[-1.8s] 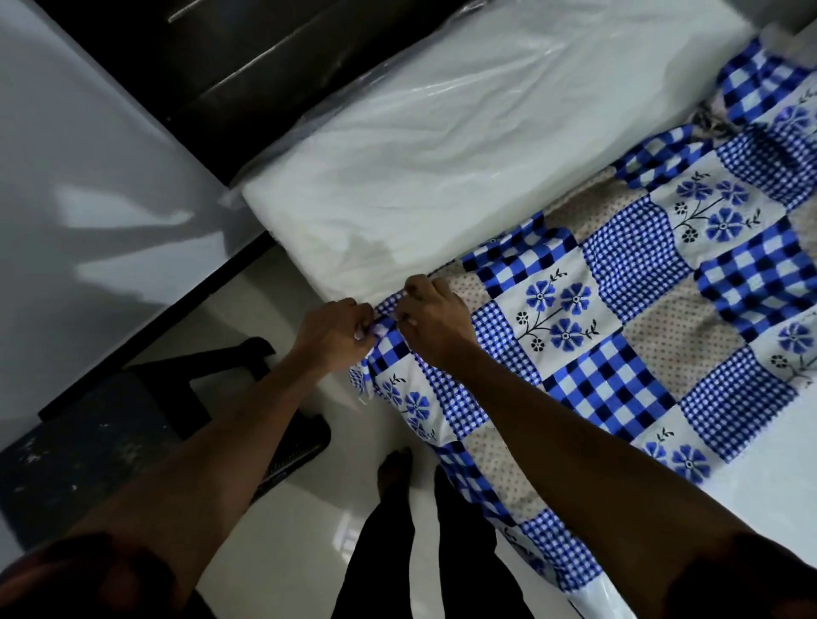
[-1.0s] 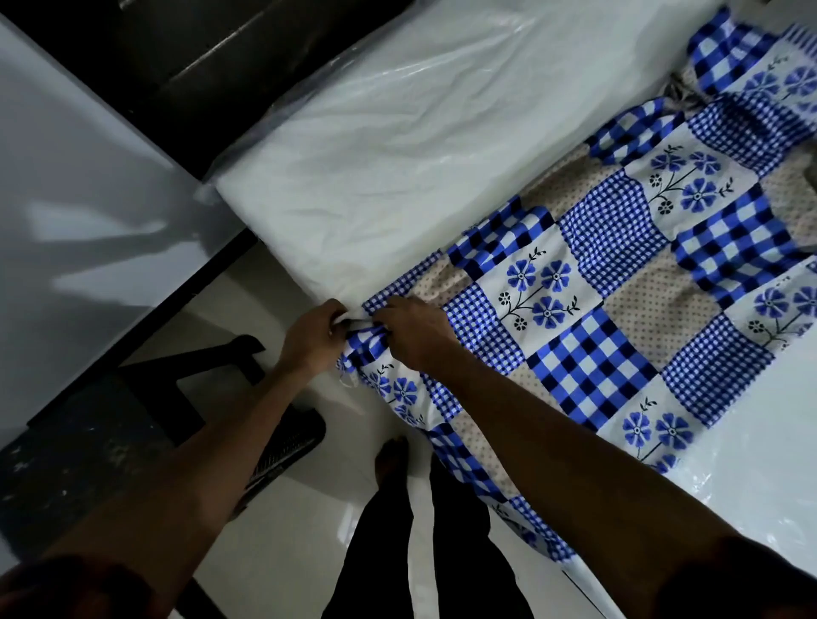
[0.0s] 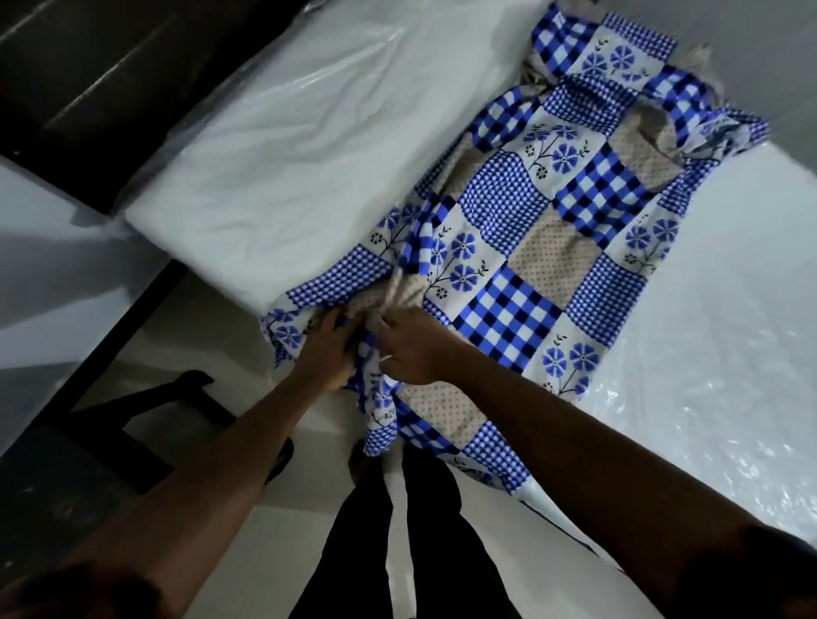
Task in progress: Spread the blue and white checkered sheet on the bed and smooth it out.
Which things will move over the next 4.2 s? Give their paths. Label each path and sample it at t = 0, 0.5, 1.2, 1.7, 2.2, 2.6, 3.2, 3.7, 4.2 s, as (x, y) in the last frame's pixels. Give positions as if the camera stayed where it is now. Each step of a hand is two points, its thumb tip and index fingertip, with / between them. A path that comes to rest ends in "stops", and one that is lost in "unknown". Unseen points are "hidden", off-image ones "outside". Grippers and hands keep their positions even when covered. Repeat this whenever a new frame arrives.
blue and white checkered patchwork sheet: (517, 255) (552, 282) (559, 336) (584, 308) (561, 274) (559, 263) (573, 255) (587, 243) (625, 222)
left hand: (359, 341)/(361, 319) (371, 360)/(359, 310) (464, 442)/(461, 365) (514, 362)/(511, 331) (481, 246)/(489, 233) (495, 199)/(508, 174) (584, 161)/(561, 149) (641, 153)/(607, 136) (662, 135)/(682, 92)
right hand: (382, 361)/(397, 359) (647, 432)/(660, 376) (618, 550)/(610, 525) (581, 386)/(581, 361) (653, 241)/(643, 243) (672, 232)/(702, 224) (758, 232)/(766, 233) (722, 166)/(733, 146) (749, 187)/(812, 166)

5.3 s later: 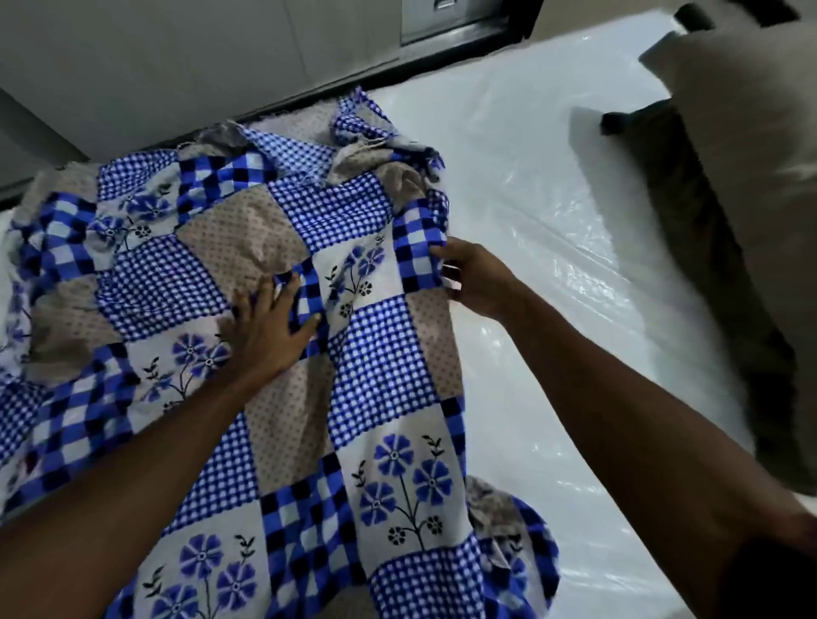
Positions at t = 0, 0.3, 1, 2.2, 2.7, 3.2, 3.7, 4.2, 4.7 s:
blue and white checkered patchwork sheet: (262, 376) (274, 366) (288, 376) (348, 475) (431, 526) (477, 556) (377, 556) (259, 547) outside
left hand: (316, 318)/(292, 280) (263, 293)/(242, 267) (339, 280)/(309, 269) (460, 541)/(422, 483) outside outside outside outside outside
right hand: (431, 252)/(428, 250) (438, 271)/(437, 266) (533, 152)/(542, 156) (696, 560)/(717, 550) (769, 594)/(762, 596) outside outside/(457, 614) outside/(116, 554) outside

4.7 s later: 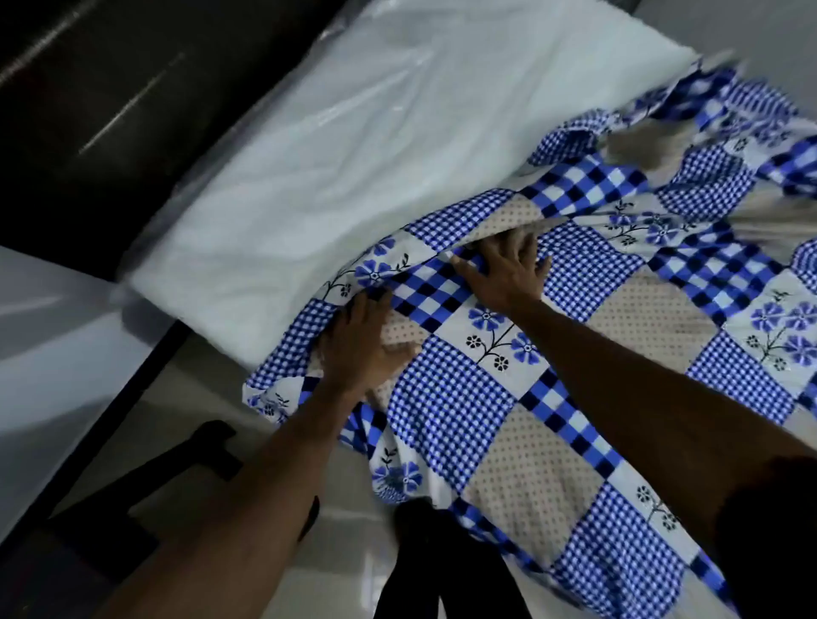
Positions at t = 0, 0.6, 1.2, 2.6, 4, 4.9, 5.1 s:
blue and white checkered patchwork sheet: (587, 338) (476, 261) (494, 236) (520, 152) (475, 110) (414, 122) (412, 130)
left hand: (420, 346)/(387, 287) (281, 239)/(248, 180) (398, 147)/(406, 124) (472, 32)/(454, 38) outside (214, 66)/(213, 64) (240, 96)/(245, 99)
right hand: (456, 259)/(480, 236) (327, 154)/(358, 146) (569, 92)/(586, 67) outside (466, 9)/(477, 8) (302, 80)/(297, 34) (275, 101)/(257, 81)

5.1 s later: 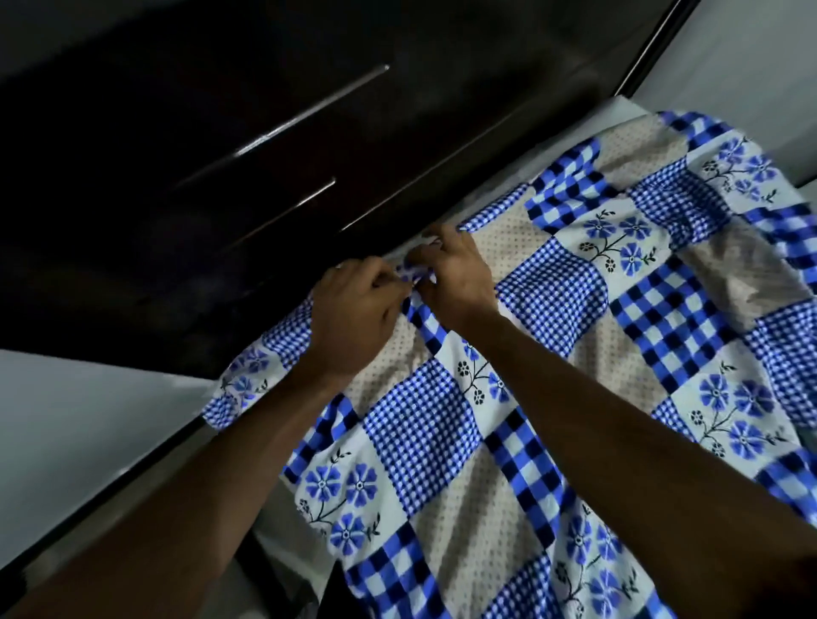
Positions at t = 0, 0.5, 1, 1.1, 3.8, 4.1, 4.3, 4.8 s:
blue and white checkered patchwork sheet: (562, 364) (559, 385) (556, 397) (551, 394) (641, 569) (667, 589) (682, 588) (630, 537)
left hand: (397, 288)/(399, 287) (357, 349)/(357, 331) (348, 374)/(365, 341) (363, 378)/(361, 335) (339, 526)/(338, 425) (322, 485)/(317, 445) (418, 497)/(426, 460) (437, 317)/(433, 310)
right hand: (423, 280)/(412, 257) (440, 324)/(437, 313) (393, 353)/(380, 325) (403, 349)/(394, 333) outside outside (538, 602)/(541, 540) (655, 472)/(653, 458)

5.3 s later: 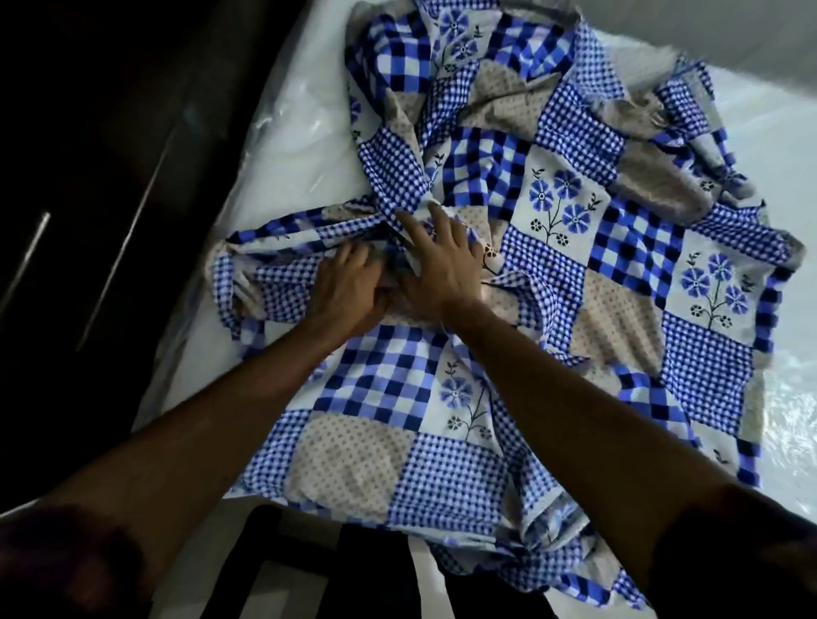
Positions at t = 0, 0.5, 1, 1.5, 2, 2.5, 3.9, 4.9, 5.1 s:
blue and white checkered patchwork sheet: (504, 313) (486, 284) (484, 259) (473, 231) (476, 221) (489, 196) (549, 253) (541, 324) (574, 353)
left hand: (382, 289)/(379, 259) (327, 171)/(324, 188) (418, 139)/(409, 106) (369, 94)/(381, 42) (406, 68)/(402, 23) (425, 38)/outside (537, 196)/(559, 152) (500, 385)/(504, 335) (523, 412)/(529, 360)
right hand: (390, 272)/(404, 213) (527, 195)/(544, 166) (446, 117)/(438, 94) (491, 102)/(516, 49) (541, 47)/(533, 33) (533, 52)/(556, 19) outside (734, 427)/(716, 409) (711, 502)/(702, 460)

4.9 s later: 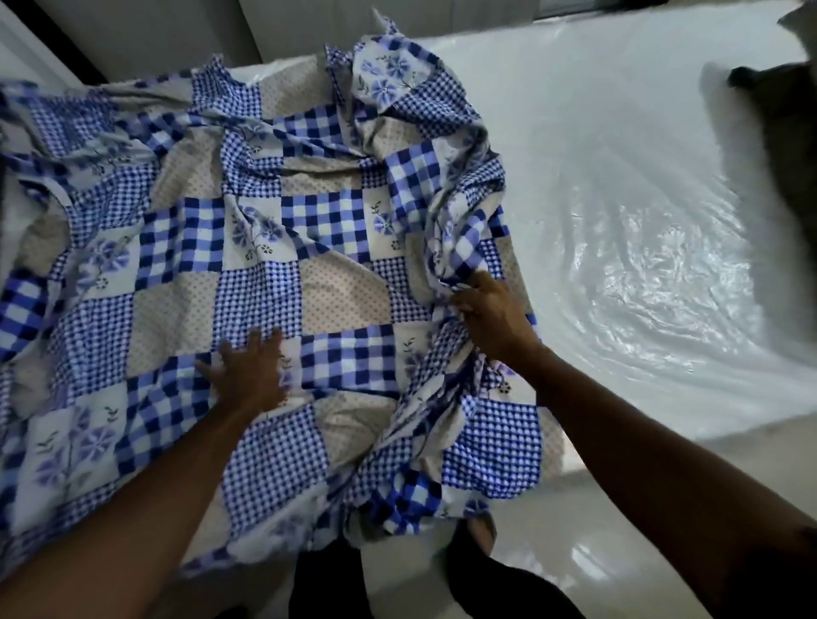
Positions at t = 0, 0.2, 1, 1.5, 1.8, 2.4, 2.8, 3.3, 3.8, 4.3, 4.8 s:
blue and white checkered patchwork sheet: (268, 306) (283, 315) (291, 321) (362, 334) (378, 318) (391, 273) (400, 238) (417, 213) (444, 197) (475, 170) (509, 172)
left hand: (289, 375)/(272, 331) (305, 388)/(290, 341) (413, 495)/(414, 417) (487, 483)/(466, 422) (492, 385)/(471, 377) (446, 249)/(425, 211) (429, 179)/(413, 142) (426, 131)/(400, 97) (453, 94)/(417, 56) (499, 96)/(488, 58) (534, 73)/(490, 75)
right hand: (468, 306)/(457, 300) (463, 378)/(441, 347) (531, 480)/(505, 457) (684, 409)/(682, 400) (579, 353)/(572, 336) (611, 182)/(611, 168) (457, 156)/(457, 108) (547, 66)/(552, 49) (605, 8)/(602, 10) (598, 74)/(603, 57) (689, 37)/(684, 31)

